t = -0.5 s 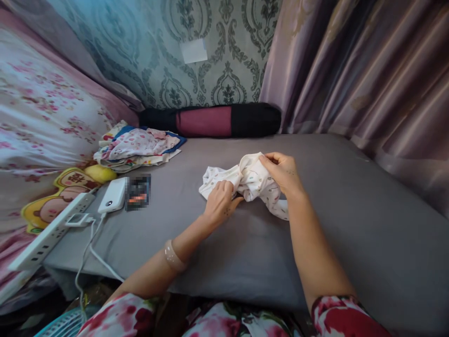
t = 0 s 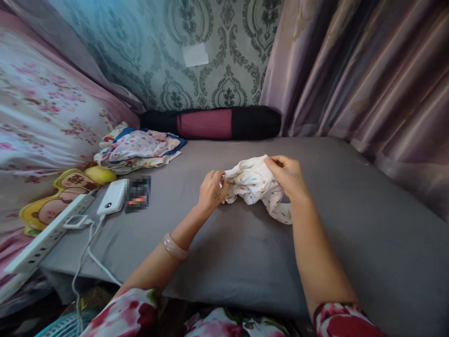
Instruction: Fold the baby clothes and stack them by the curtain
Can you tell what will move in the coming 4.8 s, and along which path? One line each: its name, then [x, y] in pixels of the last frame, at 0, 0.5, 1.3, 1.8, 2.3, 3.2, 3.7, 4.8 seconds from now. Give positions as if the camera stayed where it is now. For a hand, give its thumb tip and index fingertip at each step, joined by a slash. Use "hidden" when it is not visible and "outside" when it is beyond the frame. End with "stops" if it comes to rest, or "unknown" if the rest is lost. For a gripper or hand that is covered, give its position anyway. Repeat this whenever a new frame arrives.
white patterned long-sleeved baby shirt: [253, 183] [245, 181] [244, 167] [259, 127] [256, 150] [247, 155] [256, 156] [252, 183]
left hand: [223, 182]/[226, 177] [211, 163]/[218, 163] [205, 107]/[206, 112] [221, 101]/[221, 109] [223, 111]/[223, 116] [230, 125]/[227, 130] [226, 113]/[227, 119] [205, 110]/[209, 114]
right hand: [264, 159]/[264, 162] [266, 159]/[264, 159] [293, 124]/[290, 125] [302, 97]/[293, 100] [291, 104]/[285, 111] [284, 126]/[283, 129] [291, 116]/[286, 119] [298, 106]/[294, 114]

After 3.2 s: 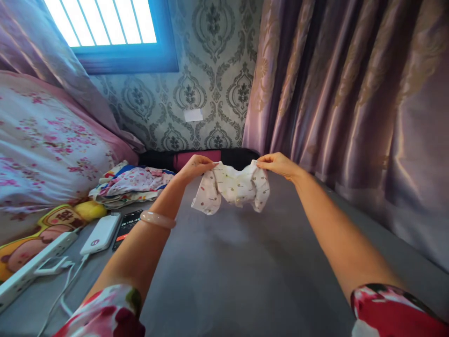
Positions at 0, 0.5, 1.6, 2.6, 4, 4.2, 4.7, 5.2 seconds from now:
white patterned long-sleeved baby shirt: [234, 185] [240, 186] [239, 206] [235, 239] [235, 213] [235, 213] [237, 211] [234, 209]
left hand: [221, 165]/[219, 168] [218, 157]/[219, 161] [205, 156]/[207, 157] [222, 201]/[219, 203] [230, 194]/[230, 193] [233, 199]/[231, 196] [233, 199]/[231, 194] [253, 202]/[254, 198]
right hand: [256, 166]/[257, 167] [260, 160]/[258, 161] [262, 154]/[261, 158] [244, 203]/[245, 204] [237, 196]/[237, 190] [235, 199]/[237, 193] [266, 196]/[268, 196] [270, 214]/[272, 210]

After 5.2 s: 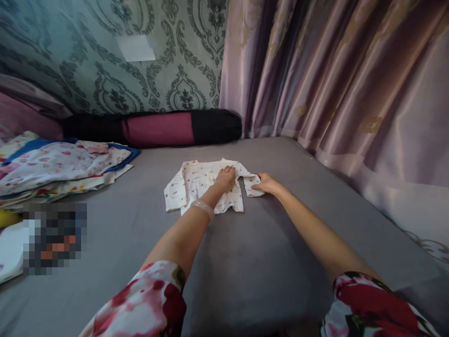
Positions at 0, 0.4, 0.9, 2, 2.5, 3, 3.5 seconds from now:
left hand: [234, 176]/[235, 171] [237, 177]/[236, 170] [237, 177]/[237, 171] [239, 178]/[238, 170] [239, 178]/[237, 169] [239, 178]/[236, 170] [227, 189]/[225, 179]
right hand: [252, 187]/[254, 182] [272, 175]/[265, 175] [270, 171]/[273, 171] [238, 165]/[240, 162] [244, 164]/[242, 161] [249, 173]/[251, 167] [238, 172]/[238, 164]

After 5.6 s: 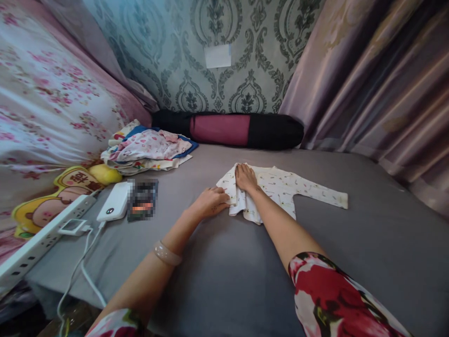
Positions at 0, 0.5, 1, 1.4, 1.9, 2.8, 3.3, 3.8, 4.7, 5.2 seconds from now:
left hand: [229, 204]/[228, 204] [204, 164]/[202, 169] [201, 167]/[199, 174] [197, 171]/[194, 171] [223, 198]/[219, 199] [228, 207]/[233, 203] [227, 208]/[234, 207] [222, 210]/[229, 210] [313, 247]/[308, 226] [235, 188]/[237, 188]
right hand: [236, 171]/[238, 165] [234, 172]/[237, 165] [234, 173]/[233, 165] [233, 173]/[232, 167] [270, 172]/[266, 169] [294, 221]/[288, 215] [301, 225]/[284, 215] [306, 225]/[294, 223] [302, 191]/[293, 189] [268, 197]/[268, 187]

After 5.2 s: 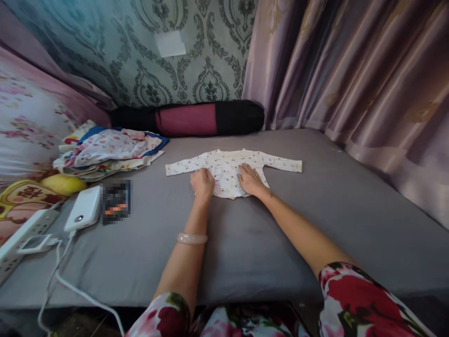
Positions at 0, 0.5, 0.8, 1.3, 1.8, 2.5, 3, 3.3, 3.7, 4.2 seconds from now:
left hand: [209, 172]/[211, 172] [206, 169]/[200, 171] [205, 170]/[203, 170] [203, 168]/[202, 166] [220, 176]/[222, 174] [233, 200]/[228, 196] [234, 194]/[234, 198] [228, 189]/[229, 194] [230, 191]/[231, 180] [228, 188]/[230, 180]

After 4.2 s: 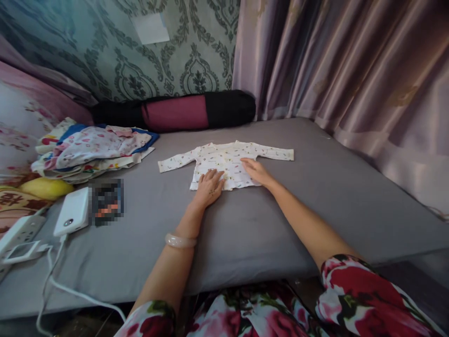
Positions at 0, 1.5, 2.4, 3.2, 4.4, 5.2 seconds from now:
left hand: [223, 181]/[224, 173] [220, 174]/[216, 164] [233, 167]/[228, 158] [234, 166]/[230, 158] [233, 168]/[223, 156] [236, 158]/[232, 156]
right hand: [245, 164]/[240, 162] [231, 169]/[233, 160] [240, 146]/[236, 146] [229, 137]/[227, 139] [232, 142]/[229, 139] [272, 146]/[268, 145]

